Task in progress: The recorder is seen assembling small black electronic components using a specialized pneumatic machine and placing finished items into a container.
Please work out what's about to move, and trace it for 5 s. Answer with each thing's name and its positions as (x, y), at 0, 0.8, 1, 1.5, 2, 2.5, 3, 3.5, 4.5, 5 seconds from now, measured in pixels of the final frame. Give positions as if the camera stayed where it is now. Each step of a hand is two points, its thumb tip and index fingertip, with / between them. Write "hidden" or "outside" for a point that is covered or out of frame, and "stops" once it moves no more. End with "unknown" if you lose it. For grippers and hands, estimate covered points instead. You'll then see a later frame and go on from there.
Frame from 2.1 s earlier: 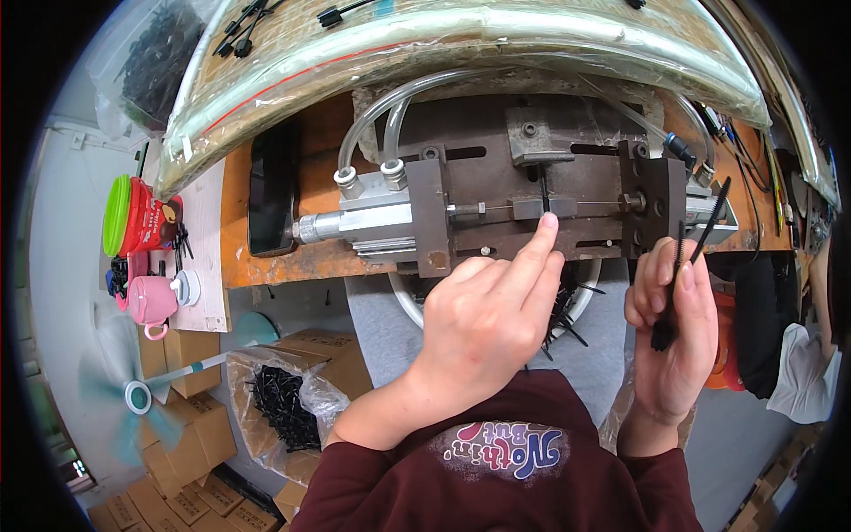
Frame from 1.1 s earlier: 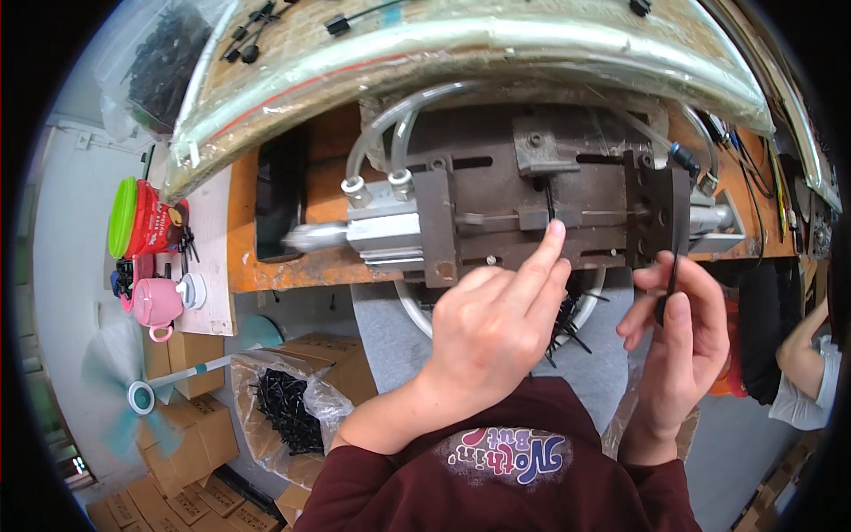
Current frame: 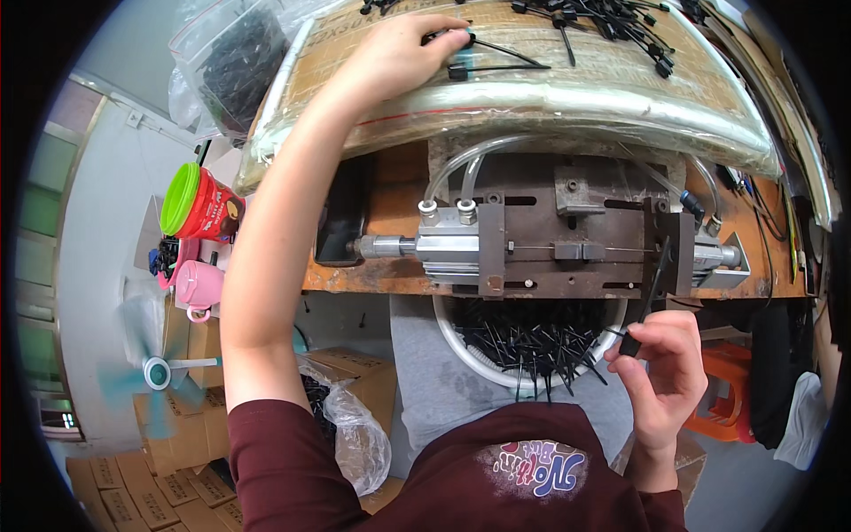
black plastic wand: (648, 303) (584, 236) (583, 234) hidden hidden hidden hidden hidden hidden hidden
handful of black plastic wands: (445, 37) (412, 61) (388, 42) (400, 32) (423, 33) (575, 275) (514, 310) (468, 306) (513, 301) (514, 291)
black plastic wand: hidden hidden hidden hidden hidden hidden (602, 307) (582, 237) hidden hidden
black plastic wand: hidden hidden hidden hidden hidden hidden hidden (510, 327) (582, 244) (577, 261)
left hand: (460, 36)/(456, 23) (406, 66)/(403, 50) (380, 55)/(375, 37) (424, 47)/(410, 13) outside/(458, 7) (581, 302)/(596, 304) (528, 328)/(536, 335) (499, 315)/(520, 336) (521, 322)/(530, 306) (530, 319)/(552, 316)
right hand: (614, 359)/(634, 331) (580, 314)/(588, 296) (582, 315)/(589, 299) (574, 336)/(588, 301) (603, 340)/(624, 305) (570, 379)/(574, 354) (582, 362)/(597, 338) (588, 322)/(584, 296) (589, 317)/(587, 297) (561, 370)/(567, 345)

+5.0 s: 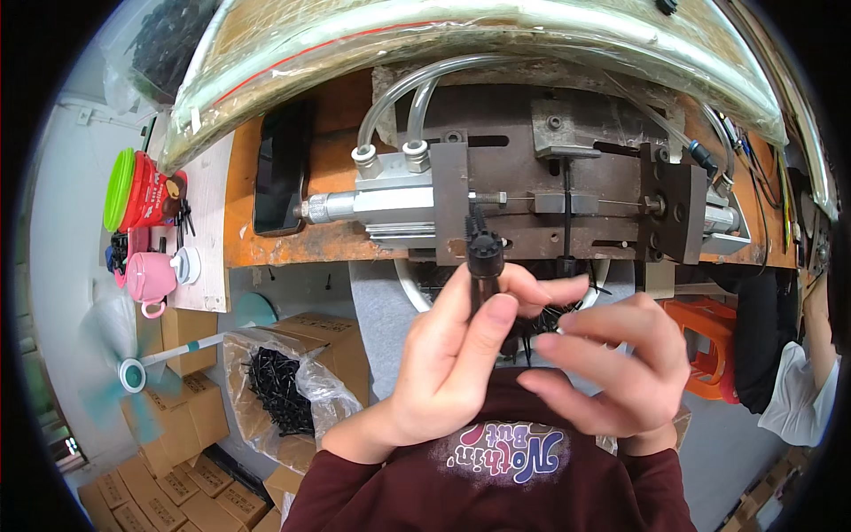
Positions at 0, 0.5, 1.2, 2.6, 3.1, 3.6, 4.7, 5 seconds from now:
handful of black plastic wands: (483, 259) (516, 289) (573, 361) hidden hidden hidden hidden hidden
black plastic wand: hidden hidden hidden hidden hidden hidden (678, 253) (642, 292)
left hand: (506, 299)/(534, 289) (507, 303)/(527, 275) (516, 347)/(550, 318) (577, 277)/(568, 244) (619, 296)/(583, 232) (585, 291)/(558, 198) (562, 280)/(568, 257) (579, 319)/(600, 264)
right hand: (546, 352)/(554, 328) (574, 294)/(582, 275) (574, 408)/(572, 327) unknown

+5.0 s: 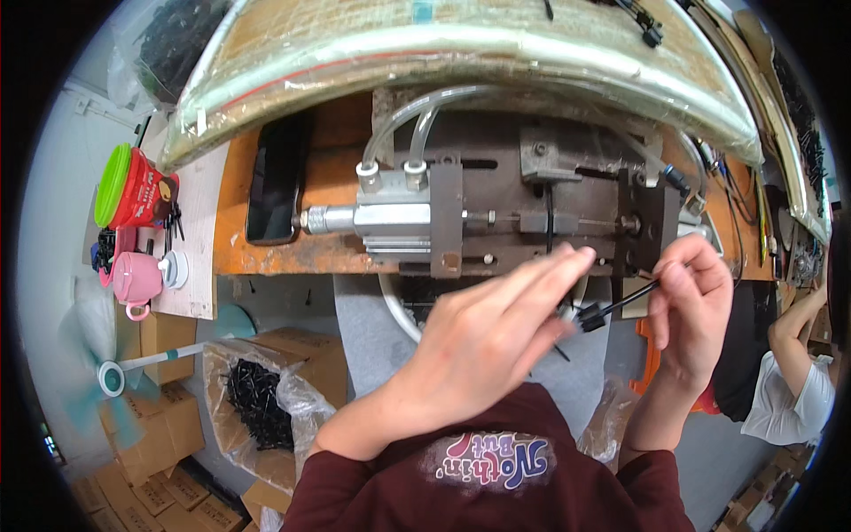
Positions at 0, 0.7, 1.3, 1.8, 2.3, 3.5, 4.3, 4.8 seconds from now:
black plastic wand: (618, 303) (547, 214) hidden hidden hidden hidden hidden hidden
black plastic wand: hidden hidden hidden hidden hidden (549, 204) (548, 262) hidden
black plastic wand: hidden hidden hidden hidden hidden (694, 304) (611, 276) (547, 212)
black plastic wand: hidden hidden hidden hidden hidden (655, 312) (618, 313) (679, 308)
left hand: (559, 329)/(579, 277) (542, 303)/(544, 280) (565, 277)/(556, 271) (567, 323)/(560, 299) (591, 313)/(597, 253) (539, 297)/(547, 272) (565, 355)/(590, 334) (539, 304)/(549, 277)
right hand: (663, 266)/(661, 271) (622, 29)/(642, 13) (666, 52)/(660, 32) unknown

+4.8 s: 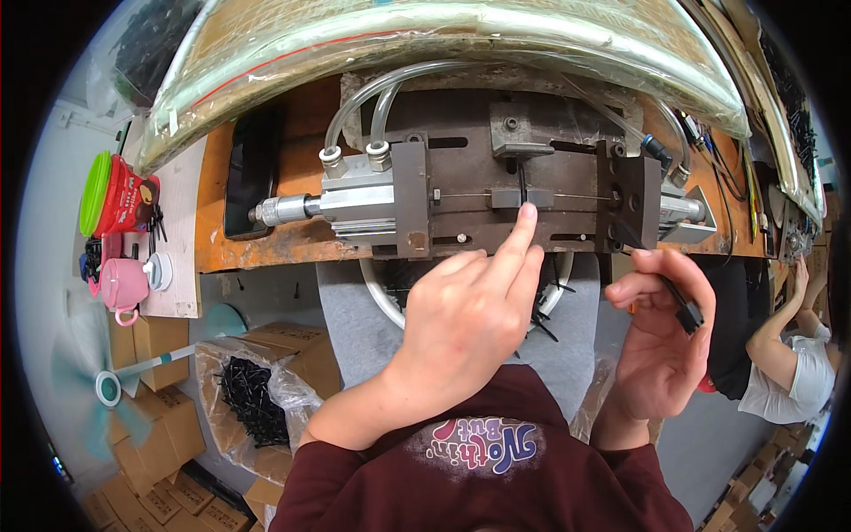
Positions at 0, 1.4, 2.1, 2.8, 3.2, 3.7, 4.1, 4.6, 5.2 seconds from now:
black plastic wand: (665, 282) (523, 188) hidden hidden hidden hidden hidden hidden hidden
left hand: (519, 283)/(527, 255) (318, 128)/(339, 124) outside outside outside outside outside outside outside
right hand: (705, 327)/(670, 260) (536, 282)/(530, 259) outside outside outside outside outside outside outside

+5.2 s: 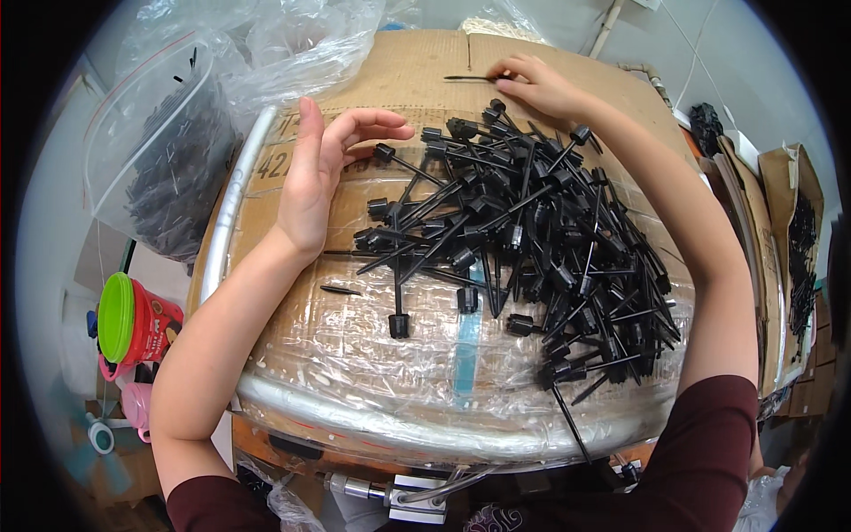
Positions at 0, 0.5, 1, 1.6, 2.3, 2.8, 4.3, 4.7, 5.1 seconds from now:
pile of black plastic wands: (525, 239) (525, 239) (529, 226) (535, 251) (577, 296) stops
left hand: (303, 93)/(404, 123) (323, 93)/(411, 110) (339, 99)/(416, 108) (378, 121)/(450, 138) outside (423, 498)/(431, 486) (451, 504)/(463, 497) (461, 521)/(472, 514) (456, 523)/(467, 519)
right hand: (497, 84)/(487, 78) (658, 87)/(651, 84) (530, 88)/(497, 97) (545, 131)/(501, 136) (616, 518)/(641, 497) (497, 531)/(498, 527) (458, 462)/(482, 430) (467, 476)/(491, 440) (463, 493)/(480, 470)

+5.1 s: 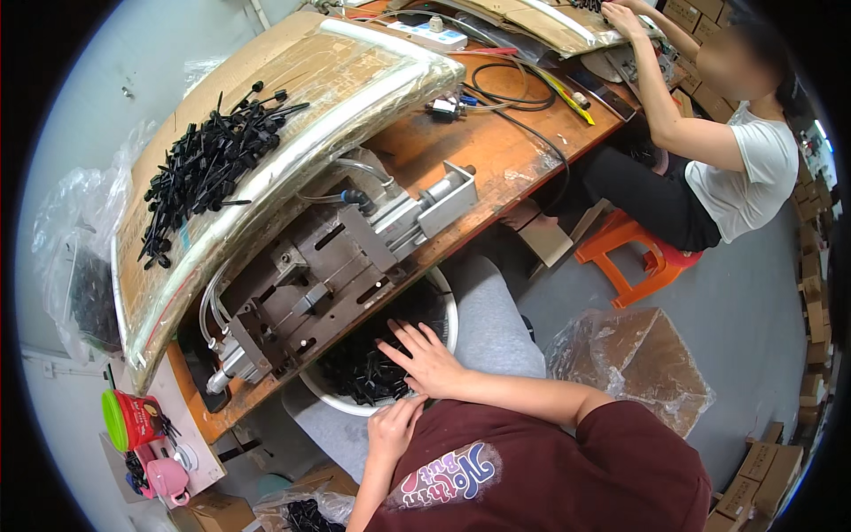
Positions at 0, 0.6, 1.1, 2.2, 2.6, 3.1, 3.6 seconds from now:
left hand: (420, 408)/(421, 396) (373, 437)/(358, 411) outside outside outside (407, 507)/(339, 519) (383, 402)/(351, 403)
right hand: (410, 378)/(379, 340) (400, 398)/(371, 381) (386, 437)/(364, 438) outside/(321, 531) (383, 466)/(351, 452) (391, 408)/(357, 394) (248, 148)/(220, 140)

